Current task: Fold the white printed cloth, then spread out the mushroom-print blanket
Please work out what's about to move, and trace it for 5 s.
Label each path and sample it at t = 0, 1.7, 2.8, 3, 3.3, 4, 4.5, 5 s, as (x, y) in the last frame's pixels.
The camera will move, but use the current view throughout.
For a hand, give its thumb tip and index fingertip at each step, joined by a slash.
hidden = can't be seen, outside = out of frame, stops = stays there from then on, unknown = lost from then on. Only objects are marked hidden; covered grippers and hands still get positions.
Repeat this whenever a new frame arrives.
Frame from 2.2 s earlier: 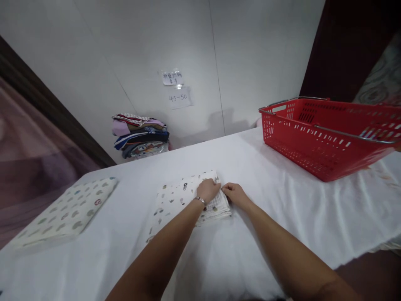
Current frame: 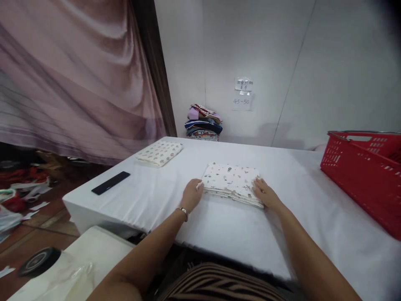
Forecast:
white printed cloth: (231, 182) (232, 184) (220, 174) (220, 174) (220, 169) (219, 167) stops
left hand: (204, 186)/(204, 182) (208, 179)/(205, 182) (210, 155)/(210, 155) (208, 154)/(207, 154) (203, 158)/(204, 157) (210, 186)/(212, 184) (209, 188)/(211, 184) (215, 184)/(215, 184)

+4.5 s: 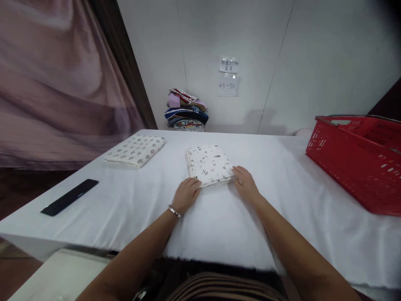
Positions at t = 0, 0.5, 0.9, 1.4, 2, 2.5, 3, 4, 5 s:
left hand: (200, 189)/(203, 184) (207, 183)/(207, 183) (208, 181)/(213, 181) (212, 179)/(214, 180) (214, 183)/(215, 185) (211, 184)/(215, 181) (206, 182)/(205, 186) (192, 174)/(193, 174) (191, 166)/(191, 167)
right hand: (235, 179)/(230, 171) (225, 177)/(222, 177) (228, 176)/(224, 176) (226, 178)/(222, 177) (227, 180)/(223, 180) (230, 180)/(225, 176) (229, 181)/(224, 180) (201, 181)/(198, 176) (201, 182)/(197, 177)

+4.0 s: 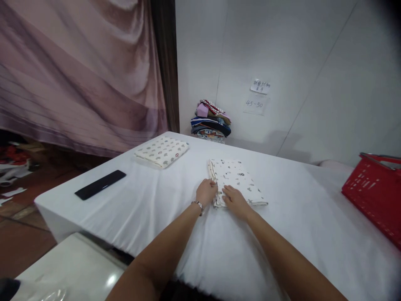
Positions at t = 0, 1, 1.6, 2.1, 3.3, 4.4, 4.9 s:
left hand: (215, 187)/(216, 186) (214, 177)/(214, 179) (213, 172)/(212, 174) (213, 167)/(211, 169) (208, 162)/(209, 164) stops
right hand: (224, 197)/(220, 190) (223, 198)/(219, 190) (223, 191)/(219, 186) (222, 193)/(219, 186) (220, 175)/(218, 171) (228, 166)/(229, 161) (218, 176)/(216, 173)

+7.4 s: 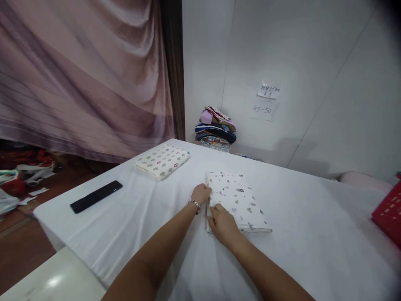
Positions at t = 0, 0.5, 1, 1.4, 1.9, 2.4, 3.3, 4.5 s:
white printed cloth: (234, 200) (232, 199) (233, 199) (260, 218) (281, 216) (284, 219) (281, 215) (283, 215)
left hand: (210, 189)/(209, 192) (210, 189)/(208, 190) (210, 189)/(206, 187) (235, 218)/(228, 213) (232, 212)/(233, 208) (239, 211)/(239, 211) (321, 259)/(321, 257) (322, 253)/(328, 256)
right hand: (211, 217)/(210, 216) (233, 207)/(234, 196) (252, 204)/(257, 194) (281, 211)/(277, 194) (279, 218)/(274, 209) (279, 245)/(271, 226) (328, 268)/(333, 279) (329, 274)/(334, 280)

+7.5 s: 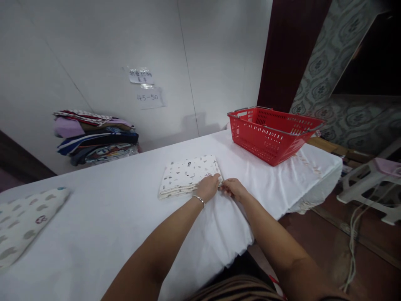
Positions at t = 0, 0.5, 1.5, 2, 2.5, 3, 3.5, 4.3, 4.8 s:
white printed cloth: (190, 176) (190, 176) (191, 174) (192, 175) (192, 175) (191, 175) (191, 176) (192, 183) (193, 190)
left hand: (218, 181)/(219, 176) (218, 181)/(220, 175) (217, 183)/(222, 176) (205, 187)/(208, 177) (171, 195)/(173, 190) (171, 196)/(173, 191) (166, 187)/(160, 185) (168, 200)/(160, 194) (166, 211)/(162, 199)

